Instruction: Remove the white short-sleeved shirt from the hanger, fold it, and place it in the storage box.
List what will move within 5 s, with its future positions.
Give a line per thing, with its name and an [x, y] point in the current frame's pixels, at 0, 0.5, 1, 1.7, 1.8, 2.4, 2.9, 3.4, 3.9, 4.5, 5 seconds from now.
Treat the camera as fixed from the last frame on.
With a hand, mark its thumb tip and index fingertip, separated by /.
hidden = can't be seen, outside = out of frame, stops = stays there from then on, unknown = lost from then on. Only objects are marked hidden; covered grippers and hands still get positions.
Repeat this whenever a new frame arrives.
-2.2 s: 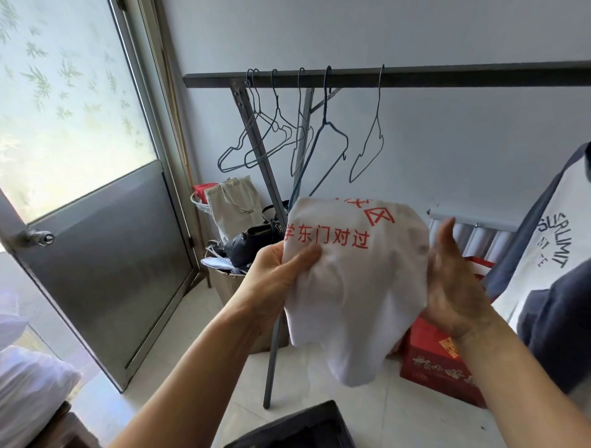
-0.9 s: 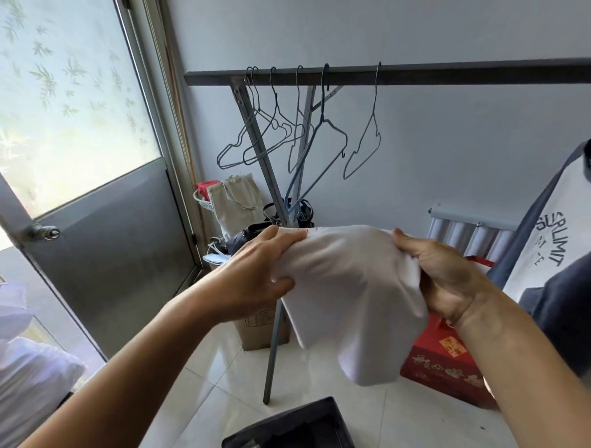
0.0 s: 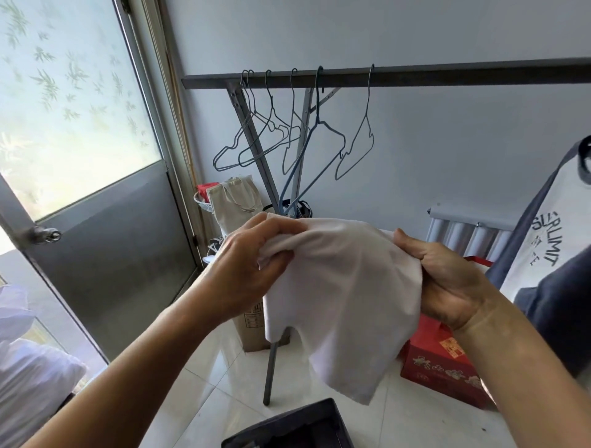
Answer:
white short-sleeved shirt with red print: [344, 296] [332, 286] [311, 314] [251, 300] [248, 304] [251, 357] [274, 444] outside outside outside outside
left hand: [293, 253]/[307, 226] [290, 221]/[296, 231] [252, 253]/[268, 261] [149, 296]/[198, 295] [143, 302]/[198, 298] [193, 336]/[218, 337] [247, 429]/[246, 429] outside outside outside/[277, 447] [268, 387]/[271, 382]
right hand: [389, 232]/[358, 237] [392, 217]/[360, 233] [348, 213]/[366, 246] [255, 284]/[251, 284] [252, 294]/[246, 289] [253, 340]/[250, 339] [276, 418]/[274, 423] outside outside outside/[300, 447] [288, 388]/[285, 385]

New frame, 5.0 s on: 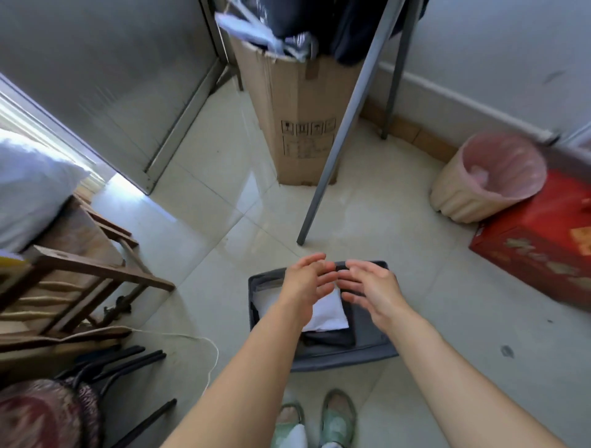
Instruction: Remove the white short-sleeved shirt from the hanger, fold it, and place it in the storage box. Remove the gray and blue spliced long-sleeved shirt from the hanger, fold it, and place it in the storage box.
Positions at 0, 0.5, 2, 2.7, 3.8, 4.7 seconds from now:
left hand: [321, 264]/[325, 256] [517, 224]/[549, 206] unknown
right hand: [353, 270]/[346, 263] outside/[578, 235] unknown

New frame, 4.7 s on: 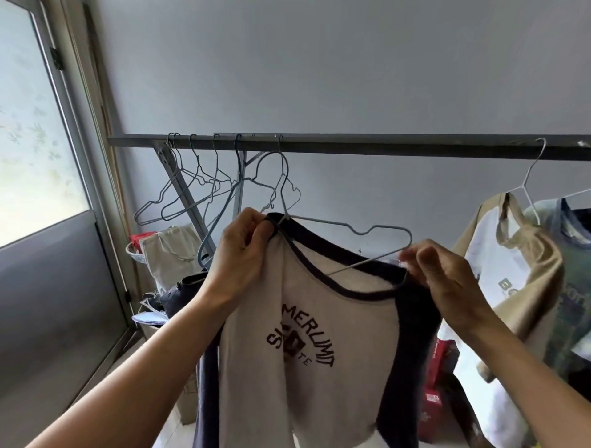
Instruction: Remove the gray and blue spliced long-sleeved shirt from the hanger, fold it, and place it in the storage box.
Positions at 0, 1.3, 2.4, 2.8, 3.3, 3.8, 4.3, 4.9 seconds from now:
gray and blue long-sleeved shirt: [314, 342] [255, 314] [238, 355] [230, 371] [245, 375] [224, 366] [221, 365] [243, 365]
white wire hanger: [305, 231] [364, 179] [336, 198] stops
left hand: [269, 220]/[272, 233] [247, 224]/[253, 233] [259, 236]/[259, 245] [224, 219]/[234, 258] [248, 262]/[246, 270] [203, 239]/[197, 248] [164, 266]/[175, 268] [176, 256]/[181, 263]
right hand: [423, 242]/[405, 262] [428, 168]/[419, 191] [252, 254]/[245, 253] [240, 274]/[230, 266] [256, 253]/[263, 268] [301, 305]/[303, 304] [305, 261]/[304, 282] [331, 255]/[330, 272]

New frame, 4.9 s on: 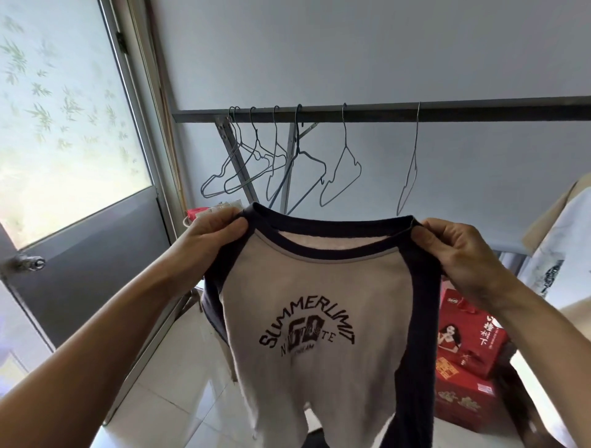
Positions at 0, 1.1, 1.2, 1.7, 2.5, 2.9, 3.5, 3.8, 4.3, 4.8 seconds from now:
gray and blue long-sleeved shirt: [319, 333] [335, 361] [338, 362] [334, 332] [314, 319] [338, 301] [306, 326] [295, 307] [289, 288] [292, 314]
left hand: [255, 224]/[255, 232] [331, 242]/[333, 258] [322, 232]/[339, 253] [353, 250]/[341, 235] [348, 202]/[314, 209] [355, 194]/[315, 215] [330, 175]/[324, 198] [301, 155]/[302, 178] [281, 131]/[285, 150] [271, 139]/[273, 161]
right hand: [412, 229]/[406, 247] [340, 241]/[338, 255] [334, 239]/[336, 259] [350, 243]/[341, 246] [373, 259]/[363, 268] [384, 210]/[395, 239] [356, 260]/[359, 275] [384, 290]/[348, 340] [339, 296]/[321, 308] [361, 269]/[317, 273]

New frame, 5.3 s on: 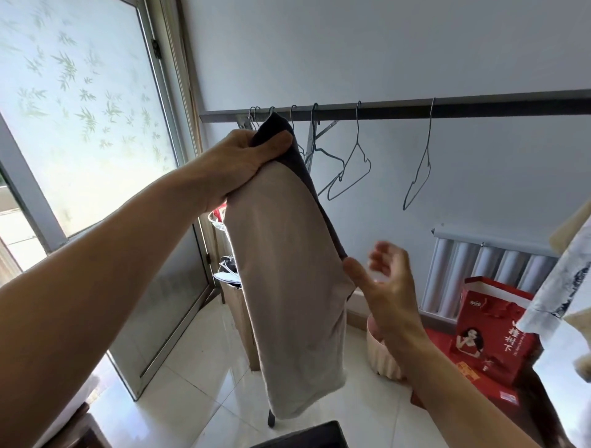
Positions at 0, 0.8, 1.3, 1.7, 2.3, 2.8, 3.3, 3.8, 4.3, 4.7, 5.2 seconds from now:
gray and blue long-sleeved shirt: [291, 277] [315, 298] [331, 334] [330, 344] [334, 325] [325, 327] [347, 291] [316, 292] [280, 301] [247, 306] [220, 335]
left hand: [292, 136]/[295, 159] [271, 150]/[301, 173] [315, 263]/[313, 234] [315, 280]/[321, 253] [327, 293]/[322, 288] [302, 257]/[309, 268] [307, 277]/[319, 290] [301, 284]/[325, 288] [260, 297]/[281, 292] [225, 317]/[243, 309] [213, 333]/[208, 329]
right hand: [334, 263]/[360, 236] [327, 257]/[327, 254] [345, 265]/[370, 207] [349, 276]/[348, 262] [362, 225]/[357, 226] [352, 290]/[349, 287] [374, 252]/[368, 254] [342, 291]/[333, 285] [310, 301]/[311, 306] [271, 301]/[266, 299] [229, 329]/[238, 319]

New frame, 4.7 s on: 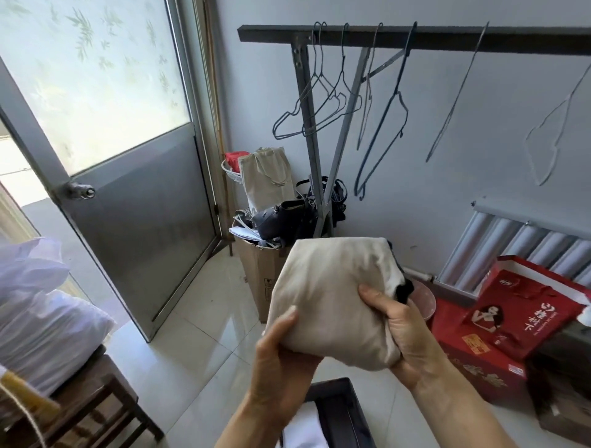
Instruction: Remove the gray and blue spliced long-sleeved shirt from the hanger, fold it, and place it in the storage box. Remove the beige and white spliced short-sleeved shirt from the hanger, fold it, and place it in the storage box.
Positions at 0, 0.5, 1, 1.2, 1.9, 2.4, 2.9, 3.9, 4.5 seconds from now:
gray and blue long-sleeved shirt: [340, 297] [279, 316] [272, 357] [278, 382] [292, 430] [307, 436] [299, 419] [312, 381] hidden
left hand: [309, 308]/[320, 294] [268, 311]/[258, 303] [243, 335]/[249, 335] [257, 361]/[258, 376] [279, 419]/[270, 419] outside/[292, 432] [292, 434]/[292, 425] [324, 337]/[329, 333] [479, 310]/[487, 305]
right hand: [358, 288]/[345, 283] [287, 309]/[295, 296] [284, 333]/[291, 340] [287, 359]/[291, 359] [301, 420]/[302, 419] [323, 439]/[323, 431] [315, 430]/[317, 419] [336, 343]/[330, 335] [480, 314]/[471, 304]

